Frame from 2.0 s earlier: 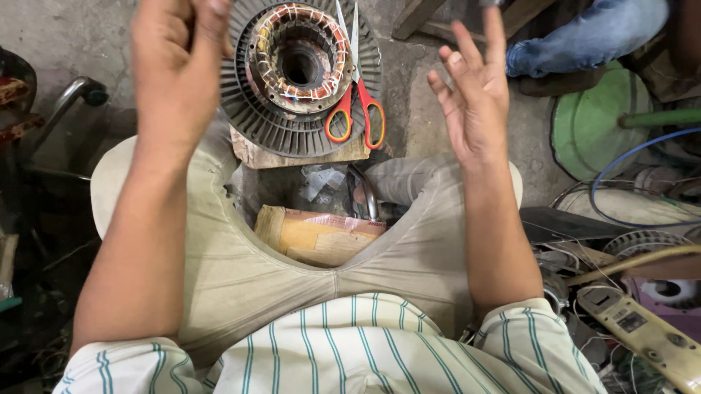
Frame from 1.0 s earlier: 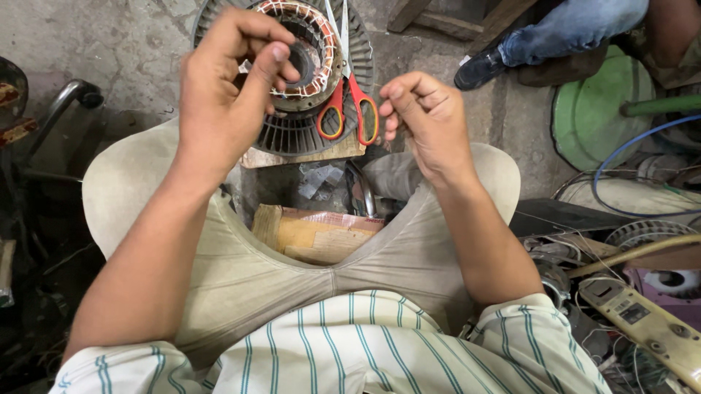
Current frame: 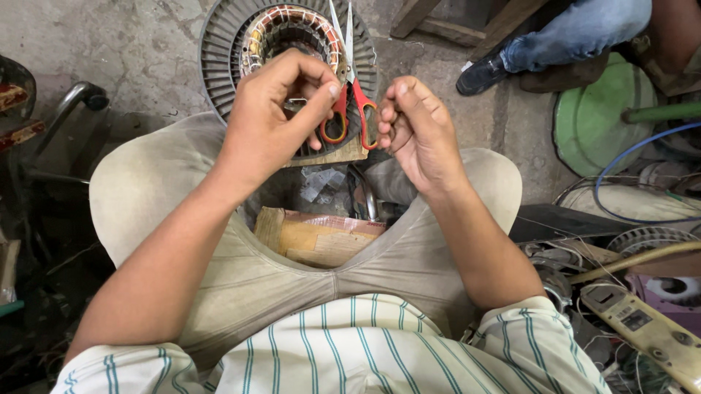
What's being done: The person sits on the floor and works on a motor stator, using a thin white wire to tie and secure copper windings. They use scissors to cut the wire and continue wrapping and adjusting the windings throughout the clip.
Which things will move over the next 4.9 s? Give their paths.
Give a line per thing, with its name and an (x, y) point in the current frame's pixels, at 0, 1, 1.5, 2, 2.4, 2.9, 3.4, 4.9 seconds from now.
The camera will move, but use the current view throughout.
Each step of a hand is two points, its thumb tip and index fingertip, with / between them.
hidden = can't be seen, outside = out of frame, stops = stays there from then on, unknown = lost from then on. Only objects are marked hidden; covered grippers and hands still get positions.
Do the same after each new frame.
thin copper wire: (368, 86) (366, 110) (371, 105) (377, 99) (359, 107) (353, 104) (352, 108) (344, 96)
left hand: (337, 89)/(333, 87) (344, 104)/(339, 93) (310, 76)/(299, 71) (350, 117)/(347, 101) (334, 90)/(334, 85) (328, 78)/(336, 77) (328, 80)/(336, 78) (311, 67)/(309, 68)
right hand: (405, 87)/(395, 97) (382, 113)/(381, 124) (417, 111)/(423, 133) (398, 103)/(394, 123) (384, 119)/(383, 133) (377, 130)/(378, 140) (375, 134)/(380, 146) (371, 120)/(373, 129)

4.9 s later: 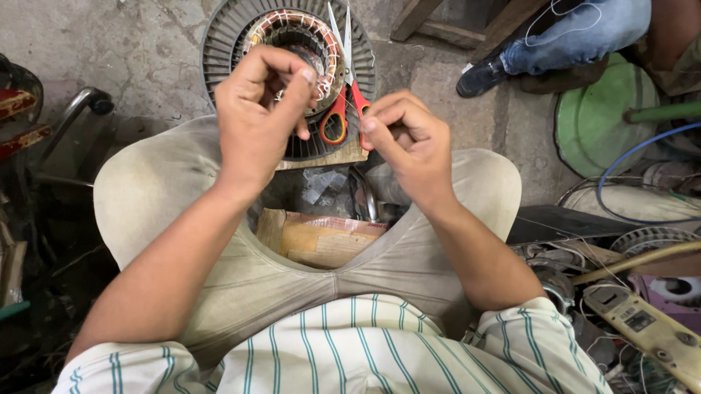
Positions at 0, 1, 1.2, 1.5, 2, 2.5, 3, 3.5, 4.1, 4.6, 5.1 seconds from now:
thin copper wire: (341, 102) (349, 96) (354, 108) (351, 103) (318, 146) (318, 160) (322, 186) (323, 193) (318, 184) (331, 183) (310, 186)
left hand: (308, 74)/(306, 75) (329, 83)/(326, 83) (338, 100)/(331, 94) (345, 118)/(339, 105) (314, 144)/(307, 140) (312, 159)/(312, 155) (312, 200)/(312, 193) (316, 205)/(314, 198) (306, 172)/(311, 162) (323, 191)/(326, 182) (303, 166)/(305, 177)
right hand: (368, 125)/(370, 133) (379, 110)/(394, 112) (363, 119)/(368, 82) (353, 106)/(344, 96) (325, 158)/(331, 152) (329, 149)/(324, 151) (332, 175)/(326, 181) (330, 190)/(326, 195) (326, 204)/(335, 198) (335, 181)/(338, 184) (318, 213)/(326, 211)

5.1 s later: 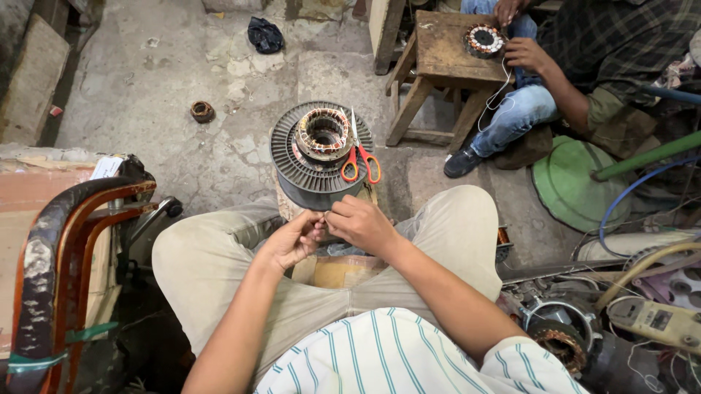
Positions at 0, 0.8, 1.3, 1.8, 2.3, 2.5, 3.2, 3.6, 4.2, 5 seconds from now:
thin copper wire: (324, 218) (338, 213) (330, 221) (338, 209) (341, 210) (338, 211) (337, 216) (341, 204) (333, 215) (319, 212)
left hand: (319, 211)/(321, 219) (334, 217)/(333, 212) (324, 220)/(321, 228) (331, 208)/(331, 207) (336, 212)/(334, 208) (332, 213)/(330, 211) (330, 216)/(329, 225) (337, 214)/(336, 208) (329, 214)/(327, 222) (293, 203)/(289, 216)
right hand: (330, 228)/(335, 223) (343, 216)/(345, 219) (338, 237)/(345, 229) (341, 212)/(345, 214) (345, 207)/(350, 213) (342, 210)/(346, 215) (342, 223)/(348, 216) (344, 205)/(345, 212) (335, 224)/(341, 222) (341, 210)/(346, 208)

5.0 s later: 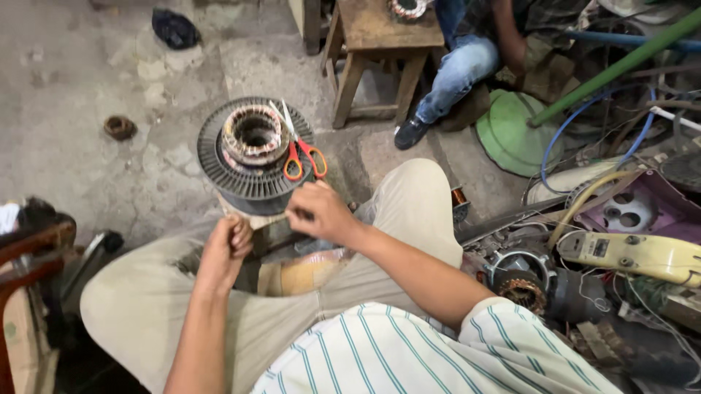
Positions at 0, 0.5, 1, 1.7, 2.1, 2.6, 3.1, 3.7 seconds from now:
thin copper wire: (268, 220) (282, 225) (277, 221) (270, 211) (271, 214) (278, 213) (278, 221) (271, 221)
left hand: (239, 215)/(237, 230) (285, 225)/(276, 229) (280, 223)/(271, 230) (277, 208)/(272, 223) (265, 207)/(275, 225) (274, 214)/(272, 220) (277, 223)/(274, 223) (262, 217)/(266, 235)
right hand: (290, 215)/(295, 211) (284, 238)/(286, 239) (281, 225)/(282, 232) (282, 220)/(284, 218) (278, 226)/(279, 219) (282, 214)/(283, 219) (286, 220)/(285, 223) (276, 227)/(282, 220)

